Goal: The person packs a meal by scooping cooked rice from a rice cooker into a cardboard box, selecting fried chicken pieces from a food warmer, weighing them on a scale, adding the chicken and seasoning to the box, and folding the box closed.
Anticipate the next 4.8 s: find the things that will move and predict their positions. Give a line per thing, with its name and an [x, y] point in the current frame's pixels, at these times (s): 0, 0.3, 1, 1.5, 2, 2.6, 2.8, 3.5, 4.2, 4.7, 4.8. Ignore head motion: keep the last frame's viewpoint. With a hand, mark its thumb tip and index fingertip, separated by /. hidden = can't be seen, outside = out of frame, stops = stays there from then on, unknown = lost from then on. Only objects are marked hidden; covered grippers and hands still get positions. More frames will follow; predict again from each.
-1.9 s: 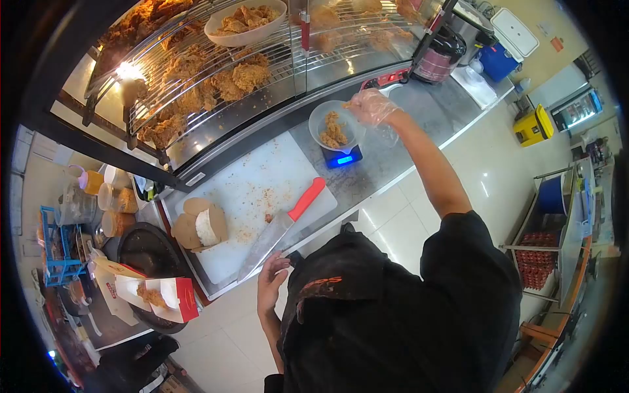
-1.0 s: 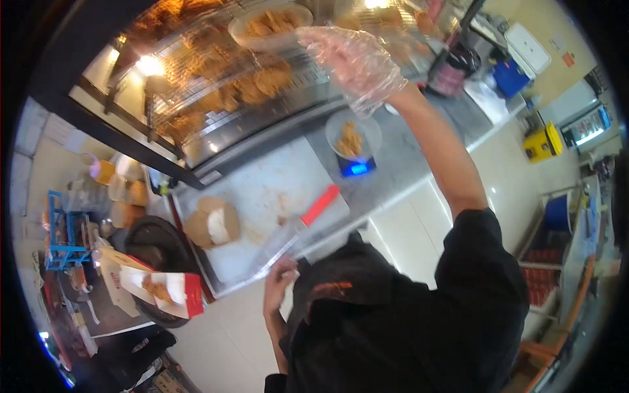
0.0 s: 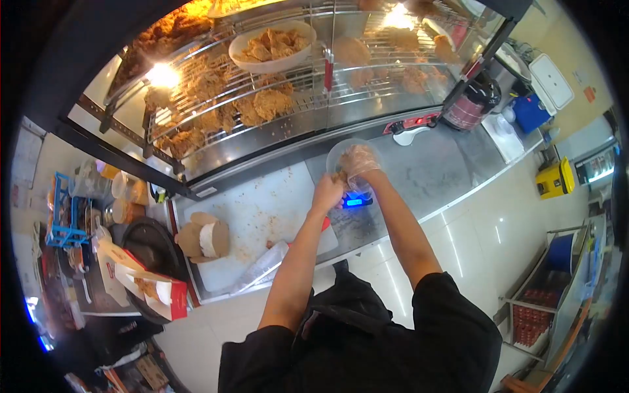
clear plastic bowl: [352, 163] [331, 184] [221, 373] outside outside [198, 392] [200, 383] [205, 323] [207, 303] [201, 306] [201, 306]
small fried chicken pieces: [342, 175] [326, 193] [230, 366] [205, 389] [193, 387] [199, 378] [200, 367] [207, 308] [215, 286] stops
left hand: [339, 177]/[337, 180] [309, 203]/[313, 200] [238, 373]/[231, 360] outside/[220, 387] outside/[207, 387] [218, 388]/[209, 377] [219, 380]/[209, 367] [223, 335]/[218, 320] [225, 318]/[220, 304] stops
right hand: [342, 161]/[347, 158] [329, 168]/[330, 168] [230, 345]/[223, 339] [223, 390]/[219, 387] [200, 383]/[197, 381] [210, 379]/[207, 373] [215, 371]/[213, 364] [211, 303]/[209, 304] [221, 293]/[213, 284] [221, 287]/[223, 282] [218, 288]/[219, 283]

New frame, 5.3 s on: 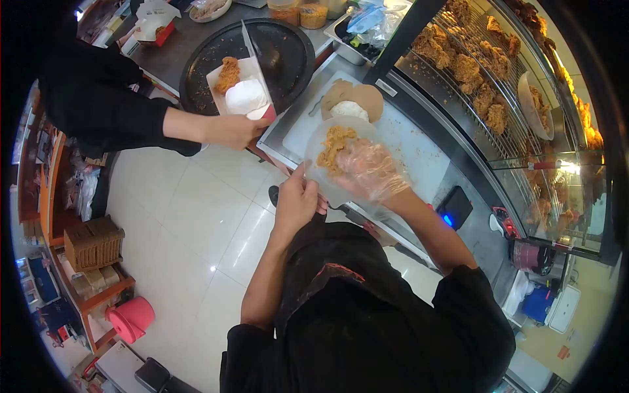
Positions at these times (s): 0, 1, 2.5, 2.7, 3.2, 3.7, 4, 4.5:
clear plastic bowl: [347, 159] [338, 161] [367, 72] [375, 78] [374, 76] [337, 38] [314, 29] [419, 162]
small fried chicken pieces: [336, 147] [328, 152] [350, 110] stops
left hand: [310, 181]/[313, 162] [303, 184]/[307, 165] [329, 62]/[338, 33] [331, 63]/[347, 35] [331, 48]/[350, 26] [292, 27]/[298, 1] [276, 39]/[281, 13] [406, 171]/[402, 156]
right hand: [340, 177]/[344, 161] [345, 167]/[338, 157] [371, 95]/[368, 87] [369, 93]/[362, 84] [364, 109]/[360, 101] [357, 111]/[350, 106] [401, 100]/[398, 91] [471, 159]/[469, 157]

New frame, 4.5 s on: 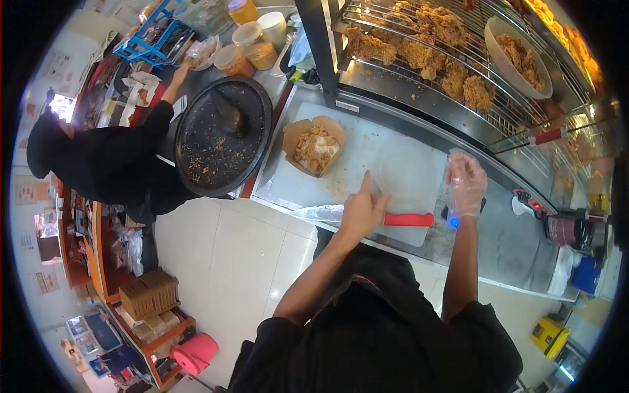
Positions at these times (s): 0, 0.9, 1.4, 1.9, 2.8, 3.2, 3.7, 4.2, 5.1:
brown cardboard meal box: [313, 146] [313, 146] [313, 146] [313, 146] [309, 150] [304, 158] [152, 154] [169, 127] [169, 127]
small fried chicken pieces: [314, 148] [314, 148] [314, 148] [314, 148] [311, 152] [301, 159] [150, 156] [168, 128] [168, 128]
left hand: [379, 195]/[373, 179] [256, 153]/[260, 157] [231, 174]/[235, 174] [247, 201]/[251, 201] [326, 179]/[281, 148] [299, 183]/[267, 161] [156, 159]/[142, 160] [195, 178]/[191, 151] [284, 130]/[298, 118]
right hand: [453, 158]/[451, 156] [558, 46]/[559, 46] [566, 50]/[565, 42] [554, 44]/[551, 29] [321, 145]/[304, 126] [363, 135]/[360, 113] [294, 144]/[302, 133] [262, 141]/[297, 131] [355, 197]/[370, 199]

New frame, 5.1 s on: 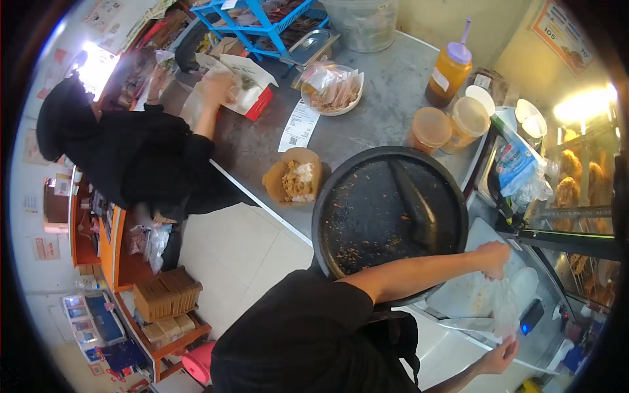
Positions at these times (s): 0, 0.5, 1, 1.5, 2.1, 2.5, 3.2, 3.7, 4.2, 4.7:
plastic tub of green seasoning: hidden hidden hidden [230, 167] [231, 174] [232, 179] [193, 236] [205, 187] [227, 147] [227, 147]
round green lid: hidden hidden hidden [222, 158] [220, 166] [218, 172] [174, 188] [188, 156] [201, 112] [350, 255]
left hand: [495, 283]/[500, 266] [264, 263]/[289, 250] [271, 283]/[274, 287] [253, 290]/[255, 289] [245, 161]/[247, 162] [222, 186]/[226, 185] [164, 194]/[171, 182] [173, 144]/[185, 137] [175, 147]/[181, 150] [187, 159]/[187, 157]
right hand: [512, 338]/[516, 338] [515, 284]/[529, 274] [350, 317]/[355, 311] [301, 308]/[307, 302] [290, 341]/[293, 345] [285, 315]/[290, 319] [269, 291]/[278, 285] [193, 223]/[188, 207] [156, 175]/[140, 174] [313, 294]/[310, 297]

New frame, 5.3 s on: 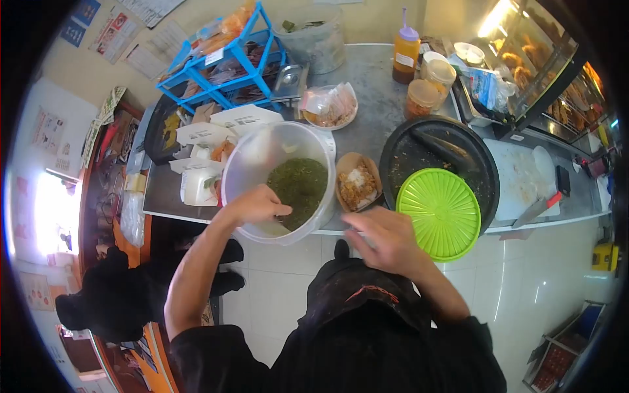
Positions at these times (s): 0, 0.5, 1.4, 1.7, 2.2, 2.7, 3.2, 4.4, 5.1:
plastic tub of green seasoning: [280, 182] [280, 182] [280, 182] [280, 182] [280, 182] [280, 182] [280, 182] [280, 182] [290, 214]
round green lid: [438, 214] [438, 214] [438, 214] [438, 214] [438, 214] [438, 214] [438, 214] [305, 158] [273, 168]
black long-handled spoon: [282, 213] [261, 193] [267, 184] [283, 162] [316, 147] [373, 173] [379, 160] hidden hidden
left hand: [287, 210]/[276, 217] [230, 210]/[232, 222] [306, 309]/[304, 302] [301, 299]/[299, 295] [301, 294]/[299, 289] [295, 292]/[299, 286] [298, 284]/[298, 281] [187, 205]/[222, 192] [232, 198]/[238, 183]
right hand: [351, 233]/[349, 221] [265, 189]/[264, 187] [266, 169]/[269, 171] [289, 133]/[292, 136] [336, 116]/[335, 119] [389, 169]/[389, 167] [398, 160]/[397, 157] [285, 244]/[286, 222] [308, 171]/[328, 154]

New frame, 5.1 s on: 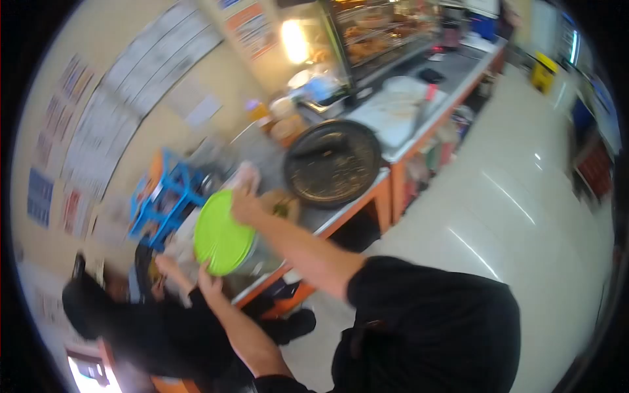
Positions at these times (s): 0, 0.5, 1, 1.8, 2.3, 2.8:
plastic tub of green seasoning: [251, 251] [317, 260] hidden hidden hidden hidden
round green lid: [225, 233] [326, 296] [352, 255] hidden hidden hidden
sliding glass warmer door with red handle: hidden hidden hidden [397, 15] [405, 20] [361, 38]
left hand: [209, 260]/[209, 252] [294, 327]/[281, 311] [337, 253]/[334, 250] [307, 244]/[307, 245] [414, 291]/[415, 294] [283, 269]/[286, 272]
right hand: [233, 207]/[240, 195] [366, 257]/[373, 269] [430, 311]/[439, 312] [413, 62]/[417, 63] [388, 13]/[392, 18] [354, 27]/[356, 29]

